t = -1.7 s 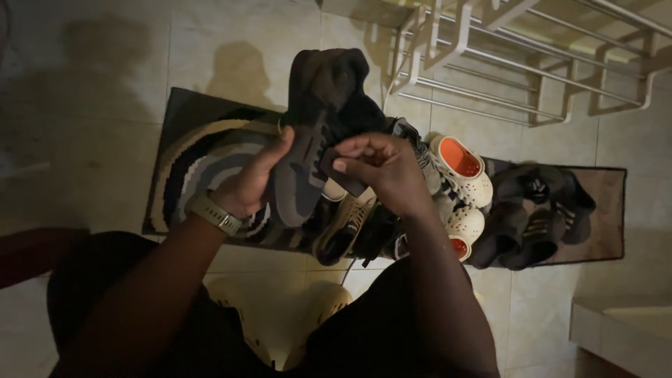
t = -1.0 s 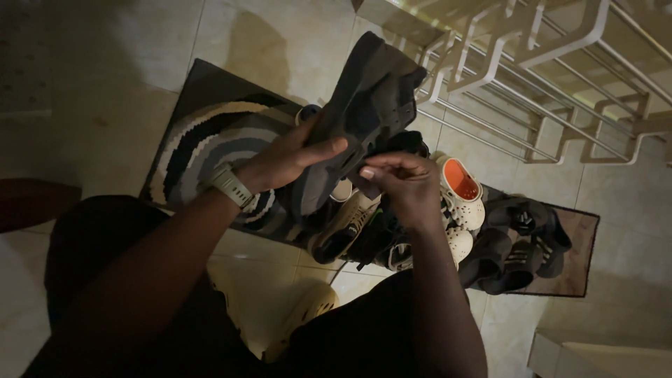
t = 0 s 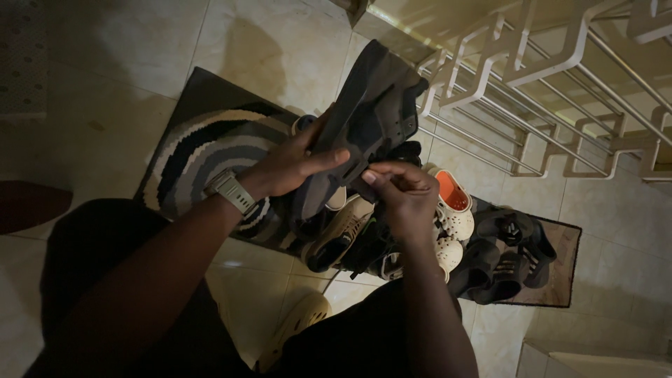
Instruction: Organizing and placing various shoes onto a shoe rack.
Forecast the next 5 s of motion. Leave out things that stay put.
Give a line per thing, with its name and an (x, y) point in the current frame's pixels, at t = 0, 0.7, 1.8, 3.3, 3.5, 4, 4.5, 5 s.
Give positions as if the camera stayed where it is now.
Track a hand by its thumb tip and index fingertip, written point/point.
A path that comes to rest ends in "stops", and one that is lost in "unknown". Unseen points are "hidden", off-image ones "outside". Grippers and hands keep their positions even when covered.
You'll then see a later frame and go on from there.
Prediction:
brown and black strapped sneaker: (362, 126) (364, 119) (364, 113) (348, 96) (341, 94) (348, 100) stops
left hand: (344, 156)/(334, 107) (349, 155)/(334, 100) (341, 146)/(332, 99) (332, 141)/(325, 94) (323, 138)/(322, 97) (312, 126)/(340, 114) (301, 126)/(336, 115) (292, 137)/(328, 125)
right hand: (370, 175)/(373, 168) (371, 171)/(376, 167) (366, 174)/(378, 163) (345, 192)/(356, 205) (355, 199)/(362, 213) (388, 173)/(378, 181) (384, 176)/(389, 194) (398, 194)/(400, 204)

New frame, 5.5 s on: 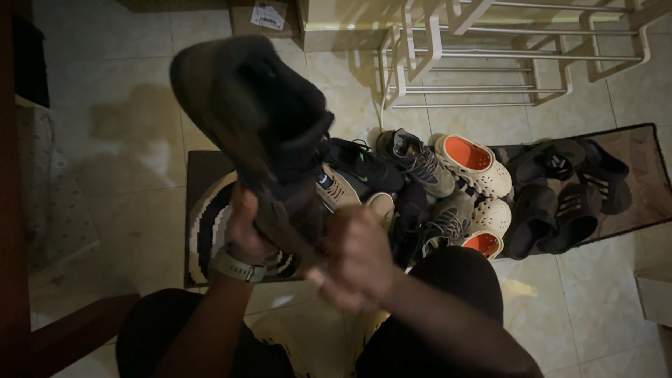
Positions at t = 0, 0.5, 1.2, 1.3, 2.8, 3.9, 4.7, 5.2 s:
brown and black strapped sneaker: (265, 142) (226, 137) (234, 141) (227, 139) (249, 157) (275, 177) (306, 210) (299, 222)
left hand: (248, 195)/(273, 155) (273, 208)/(234, 174) (278, 201)/(230, 170) (270, 202)/(229, 169) (215, 177)/(270, 158) (240, 169)/(297, 171) (273, 188)/(317, 213) (239, 177)/(316, 220)
right hand: (314, 262)/(334, 260) (271, 280)/(285, 271) (284, 274)/(304, 273) (296, 268)/(320, 266) (302, 179)/(318, 161) (353, 178)/(355, 120) (368, 221)/(353, 156) (367, 226)/(344, 151)

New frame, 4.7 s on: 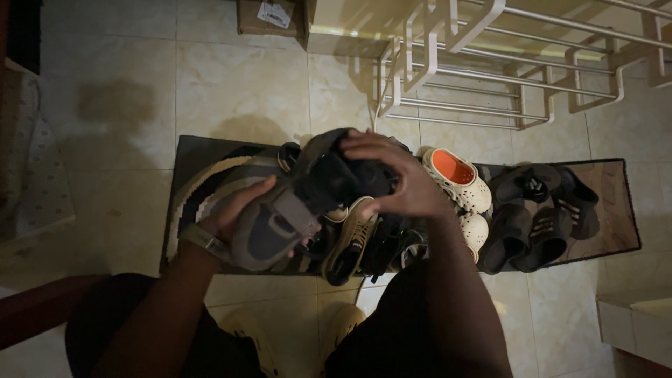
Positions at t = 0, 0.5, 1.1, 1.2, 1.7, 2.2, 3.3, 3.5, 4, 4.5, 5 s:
brown and black strapped sneaker: (302, 200) (294, 210) (335, 194) (338, 200) (324, 186) (254, 116) (324, 155) (348, 156) (322, 157) (302, 142) (349, 124)
left hand: (272, 176)/(312, 205) (240, 161)/(312, 210) (263, 166)/(350, 216) (275, 170)/(361, 217) (277, 200)/(308, 202) (270, 171)/(264, 125) (270, 131)/(305, 125) (287, 147)/(304, 133) (292, 189)/(303, 147) (251, 154)/(275, 158) (305, 138)/(322, 140)
right hand: (361, 215)/(352, 152) (359, 221)/(344, 147) (402, 188)/(384, 125) (407, 184)/(387, 124) (382, 161)/(364, 105) (297, 210)/(321, 144) (307, 231)/(345, 201) (321, 227)/(361, 209) (275, 208)/(334, 204) (253, 241)/(273, 215) (317, 222)/(357, 202)

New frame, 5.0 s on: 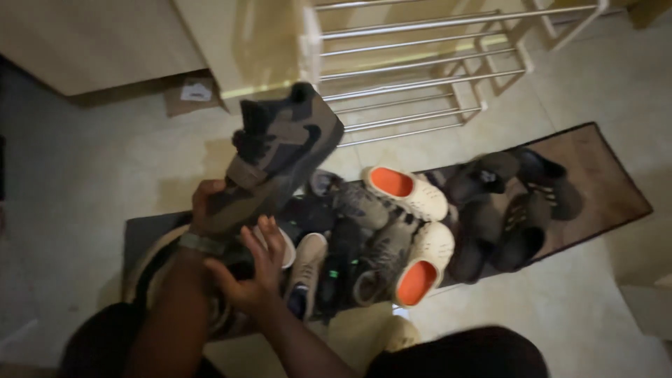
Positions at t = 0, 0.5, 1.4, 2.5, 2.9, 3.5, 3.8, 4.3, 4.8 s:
brown and black strapped sneaker: (273, 158) (400, 47) outside (392, 3) stops
brown and black strapped sneaker: (243, 284) (243, 284) (243, 284) (243, 284) (243, 284) (243, 284) (228, 282) (227, 262) (186, 270)
left hand: (215, 184)/(237, 181) (395, 89)/(377, 44) (405, 2)/outside (410, 79)/(391, 39) (309, 231)/(300, 223) (278, 322)/(290, 327) (319, 369)/(306, 353) (272, 350)/(266, 330) (238, 339)/(236, 322)
right hand: (213, 263)/(246, 231) (375, 142)/(442, 101) (410, 33)/(449, 5) (413, 36)/outside (343, 241)/(331, 229) (285, 314)/(275, 307) (266, 314)/(256, 304) (256, 299)/(251, 284) (218, 288)/(221, 279)

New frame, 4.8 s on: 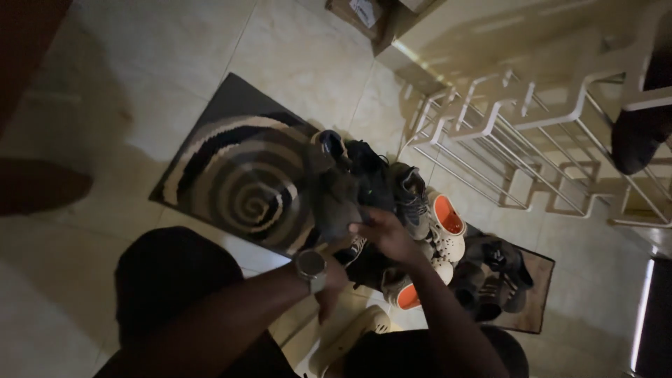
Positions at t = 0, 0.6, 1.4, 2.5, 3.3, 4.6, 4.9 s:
brown and black strapped sneaker: (334, 194) (360, 169) (361, 152) (372, 155) (371, 163) (316, 170) (314, 169)
plastic packet of white laces: hidden hidden hidden hidden (369, 193) (426, 187) (465, 179)
left hand: (301, 269)/(297, 250) (319, 290)/(312, 273) (349, 165)/(353, 131) (365, 170)/(373, 145) (353, 163)/(376, 145) (303, 173)/(313, 153) (298, 176)/(310, 153)
right hand: (350, 229)/(349, 221) (379, 256)/(383, 246) (422, 228)/(441, 195) (400, 211)/(403, 175) (384, 262)/(405, 225) (447, 187)/(432, 170) (468, 177)/(449, 162)

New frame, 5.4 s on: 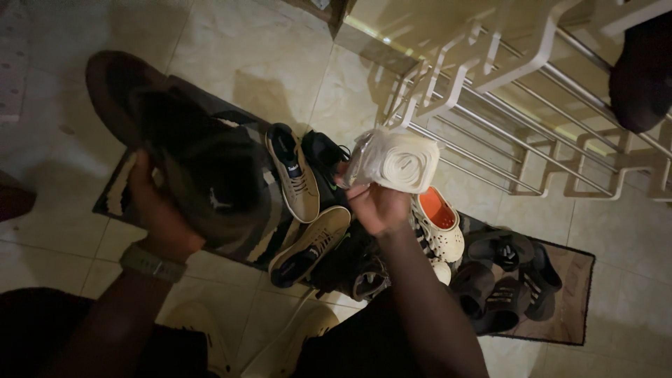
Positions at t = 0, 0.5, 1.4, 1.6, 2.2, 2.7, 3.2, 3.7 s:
brown and black strapped sneaker: (181, 149) (157, 143) (137, 138) (135, 139) (125, 139) (70, 132) (160, 108) (189, 128)
plastic packet of white laces: (397, 161) (385, 167) (349, 175) (345, 176) (333, 177) (280, 191) hidden hidden
left hand: (138, 152)/(187, 128) (114, 150)/(168, 116) (92, 150)/(150, 114) (89, 149)/(144, 109) (76, 146)/(128, 107) (6, 163)/(80, 100) (92, 141)/(149, 96) (122, 141)/(182, 94)
right hand: (402, 157)/(369, 137) (393, 160)/(368, 149) (347, 182)/(345, 155) (337, 186)/(348, 156) (326, 187)/(332, 167) (279, 191)/(280, 177) (274, 174)/(272, 164) (350, 175)/(347, 163)

